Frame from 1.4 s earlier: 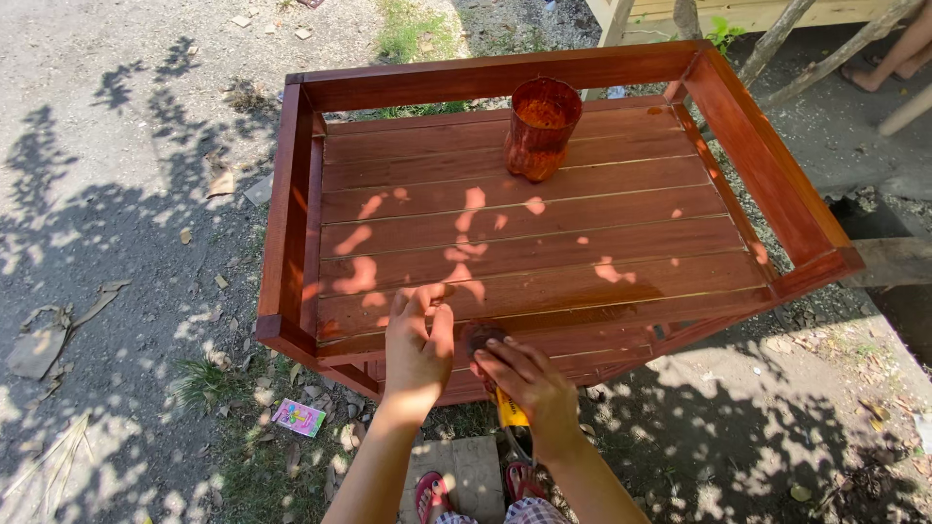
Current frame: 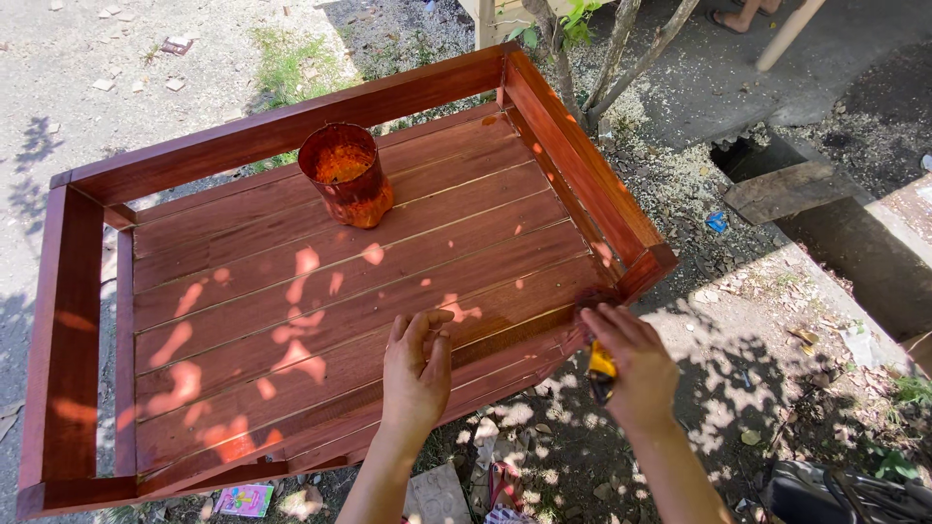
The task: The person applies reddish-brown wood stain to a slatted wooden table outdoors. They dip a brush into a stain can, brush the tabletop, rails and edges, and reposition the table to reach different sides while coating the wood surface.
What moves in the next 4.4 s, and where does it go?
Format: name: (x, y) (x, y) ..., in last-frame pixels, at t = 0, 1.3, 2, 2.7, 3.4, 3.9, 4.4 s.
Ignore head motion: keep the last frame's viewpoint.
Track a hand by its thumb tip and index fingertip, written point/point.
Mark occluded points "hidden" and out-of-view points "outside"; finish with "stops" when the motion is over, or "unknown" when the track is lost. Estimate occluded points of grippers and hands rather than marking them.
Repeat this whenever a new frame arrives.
paintbrush with yellow-black handle and cloth-wrapped head: (600, 352) (249, 442) (206, 423) (175, 371) (266, 371) (209, 388) (377, 328)
left hand: (440, 334)/(448, 318) (101, 467)/(106, 440) (22, 516)/(29, 488) (28, 493)/(30, 470) (21, 474)/(28, 448) (48, 455)/(53, 430) (152, 415)/(154, 390)
right hand: (595, 338)/(587, 309) (220, 447)/(221, 416) (164, 428)/(183, 386) (141, 393)/(140, 358) (244, 391)/(234, 351) (185, 407)/(182, 369) (351, 340)/(357, 308)

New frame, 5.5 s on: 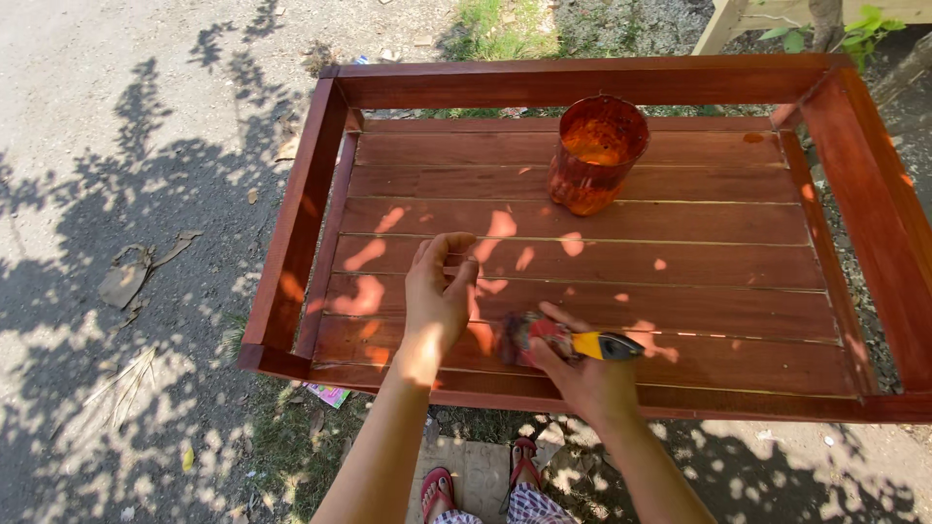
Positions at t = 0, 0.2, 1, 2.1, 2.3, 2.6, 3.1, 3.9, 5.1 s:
paintbrush with yellow-black handle and cloth-wrapped head: (565, 342) (823, 388) (737, 234) (774, 326) (818, 375) (786, 400) (704, 421) (732, 438) (730, 403)
cut plastic bottle cup of stain: (597, 154) (597, 154) (629, 217) (622, 278) (586, 274) (557, 278) (555, 283) (580, 288) (544, 294)
left hand: (470, 261)/(469, 239) (574, 247)/(526, 195) (620, 239)/(597, 173) (615, 308)/(585, 238) (584, 312)/(548, 245) (564, 326)/(546, 262) (574, 327)/(515, 253) (597, 334)/(537, 259) (566, 339)/(505, 262)
right hand: (538, 349)/(550, 314) (770, 373)/(794, 342) (696, 239)/(705, 204) (738, 328)/(735, 288) (804, 351)/(804, 332) (761, 384)/(775, 365) (701, 401)/(719, 370) (756, 451)/(746, 389) (707, 427)/(759, 377)

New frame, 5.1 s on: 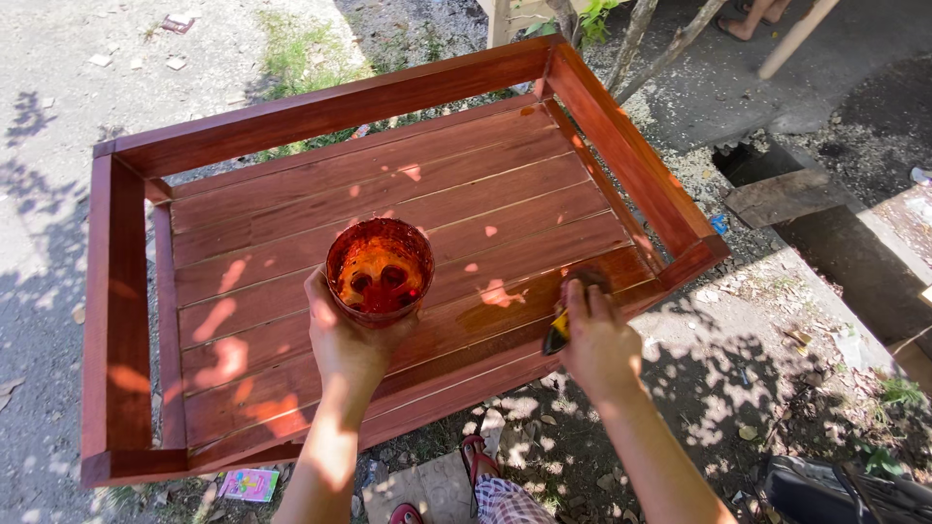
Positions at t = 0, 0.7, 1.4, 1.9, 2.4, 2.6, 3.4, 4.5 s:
paintbrush with yellow-black handle and cloth-wrapped head: (568, 310) (468, 321) (335, 376) (527, 286) (260, 357) (188, 381) (251, 373) (578, 272)
cut plastic bottle cup of stain: (379, 272) (228, 305) (275, 255) stops
left hand: (416, 305)/(338, 258) (295, 335)/(206, 301) (332, 288)/(251, 253) (237, 339)/(222, 315) (9, 449)/outside outside (17, 449)/outside (316, 330)/(271, 292)
right hand: (561, 336)/(577, 281) (447, 331)/(455, 303) (329, 376)/(331, 338) (508, 279)/(525, 258) (238, 359)/(246, 334) (159, 388)/(166, 360) (229, 383)/(235, 362) (561, 280)/(565, 261)

